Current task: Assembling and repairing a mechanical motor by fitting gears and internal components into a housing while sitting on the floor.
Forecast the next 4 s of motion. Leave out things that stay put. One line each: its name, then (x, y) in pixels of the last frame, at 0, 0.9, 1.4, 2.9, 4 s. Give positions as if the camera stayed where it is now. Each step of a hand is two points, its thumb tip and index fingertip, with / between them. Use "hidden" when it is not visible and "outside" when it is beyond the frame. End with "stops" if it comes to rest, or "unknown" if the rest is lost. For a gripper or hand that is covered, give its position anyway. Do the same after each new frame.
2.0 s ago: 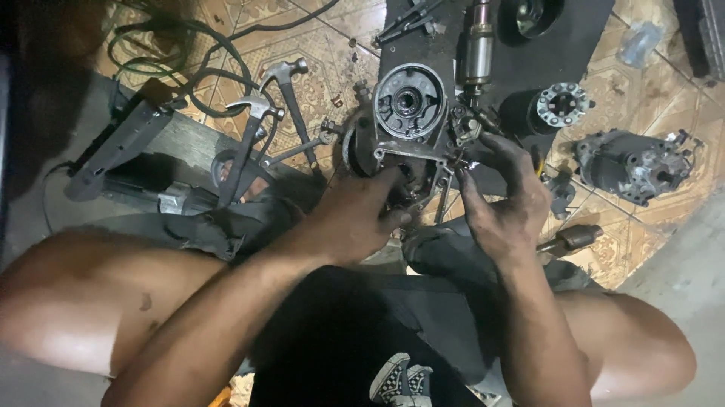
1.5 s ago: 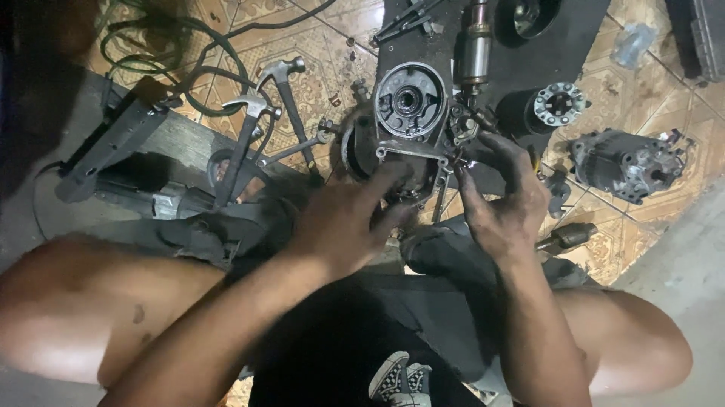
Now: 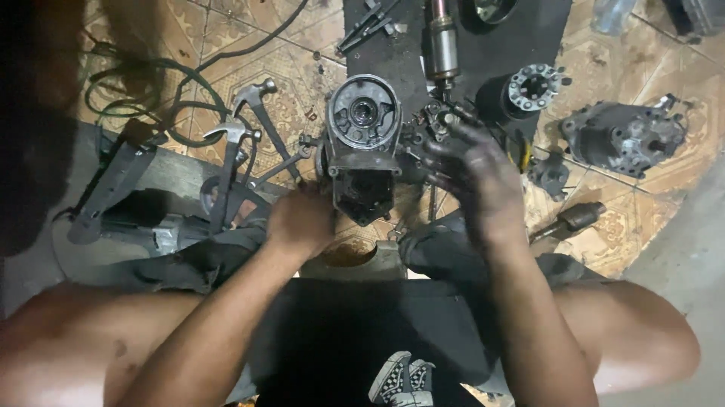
grey metal starter motor housing: (362, 153) (385, 153) (379, 149) (375, 154) (373, 151)
left hand: (333, 210)/(322, 198) (335, 210)/(328, 209) (331, 207)/(328, 214) (351, 247)/(383, 208) (361, 235)/(378, 210)
right hand: (478, 152)/(457, 134) (399, 228)/(404, 196) (414, 217)/(412, 221) (413, 223)/(412, 211) (405, 224)/(401, 209)

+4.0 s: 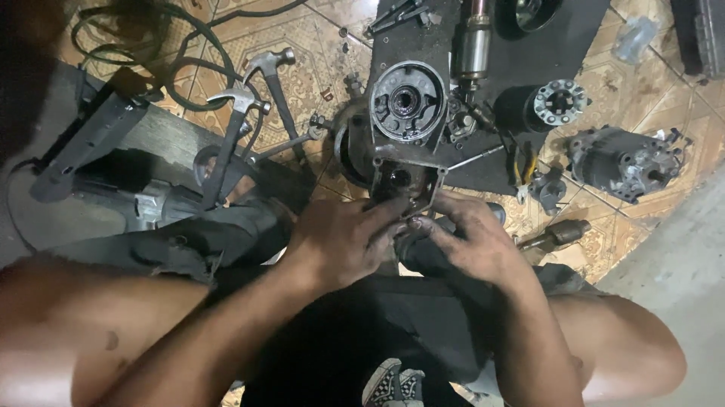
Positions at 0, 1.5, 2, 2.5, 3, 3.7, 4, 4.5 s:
pliers with worn yellow and dark green handles: (523, 174) (523, 174) (523, 174) (523, 174) (523, 174) (523, 174) (472, 175) (447, 323)
left hand: (384, 233)/(402, 209) (397, 211)/(393, 210) (393, 248)/(415, 214) (398, 241)/(420, 200) (434, 264)/(461, 244) (493, 202)/(500, 194) (454, 203)/(457, 195) (384, 303)/(413, 276)
right hand: (426, 225)/(420, 209) (422, 227)/(414, 207) (435, 229)/(442, 215) (416, 271)/(426, 226) (419, 281)/(426, 255) (549, 262)/(571, 237) (556, 262)/(580, 234) (589, 279)/(600, 246)

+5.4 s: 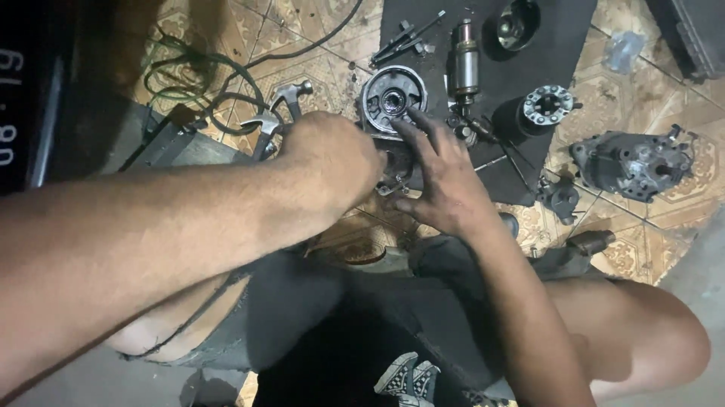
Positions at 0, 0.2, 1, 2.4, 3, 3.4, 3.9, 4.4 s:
grey metal starter motor housing: (392, 130) (391, 135) (394, 137) (398, 128) (381, 142) (383, 137) (376, 135) (375, 138)
pliers with worn yellow and dark green handles: hidden hidden (382, 162) (321, 216) (257, 129) (322, 115) (356, 200) (335, 183)
left hand: (353, 169)/(328, 176) (362, 163)/(342, 177) (351, 167)/(343, 173) (284, 228)/(276, 219) (282, 145)/(296, 141) (315, 157)/(328, 126) (316, 173)/(298, 174) (325, 201)/(303, 190)
right hand: (396, 207)/(392, 120) (392, 207)/(388, 123) (380, 207)/(387, 137) (379, 182)/(420, 116) (363, 205)/(379, 142) (365, 181)/(378, 134) (354, 189)/(375, 132) (350, 186)/(377, 135)

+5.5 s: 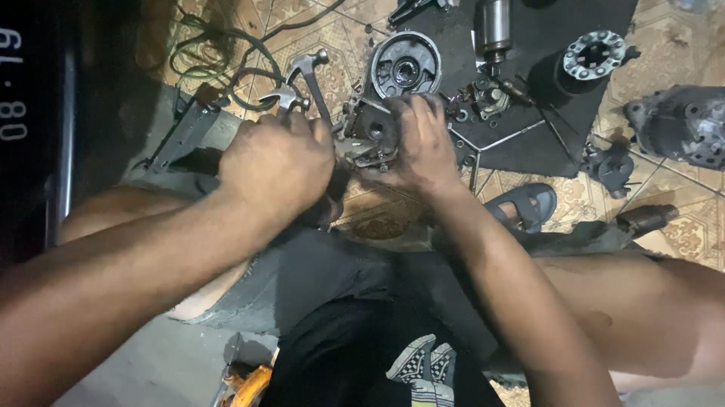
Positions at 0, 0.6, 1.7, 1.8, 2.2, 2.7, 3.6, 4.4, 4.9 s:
grey metal starter motor housing: (389, 104) (390, 101) (394, 102) (394, 102) (409, 96) (482, 171) stops
pliers with worn yellow and dark green handles: (343, 158) (325, 156) (363, 152) (371, 152) (374, 146) (387, 161) outside outside outside
left hand: (310, 142)/(302, 137) (295, 172)/(290, 164) (324, 162)/(314, 161) (325, 168)/(314, 170) (334, 162)/(313, 153) (377, 136)/(352, 111) outside/(685, 29) outside/(680, 55) (677, 92)/(647, 83)
right hand: (353, 177)/(389, 103) (353, 175)/(390, 99) (364, 159)/(396, 97) (364, 163)/(393, 98) (402, 147)/(410, 95) outside outside outside outside

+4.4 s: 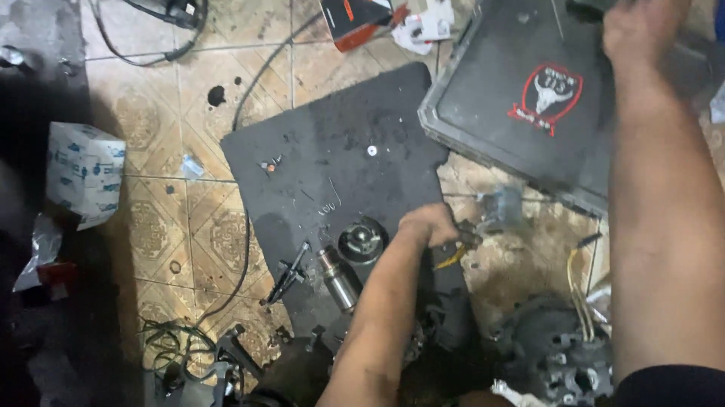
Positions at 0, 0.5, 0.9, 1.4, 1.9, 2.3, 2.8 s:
grey metal starter motor housing: (300, 371) (300, 371) (300, 371) (300, 371) (300, 371) (170, 391) outside
pliers with worn yellow and dark green handles: (460, 245) (448, 291) outside stops
long-nose pliers with bright yellow handles: hidden (436, 284) outside outside outside outside outside
left hand: (462, 245)/(439, 238) (440, 273)/(424, 260) outside outside outside outside outside
right hand: (633, 3)/outside (459, 295)/(484, 247) outside outside outside outside outside

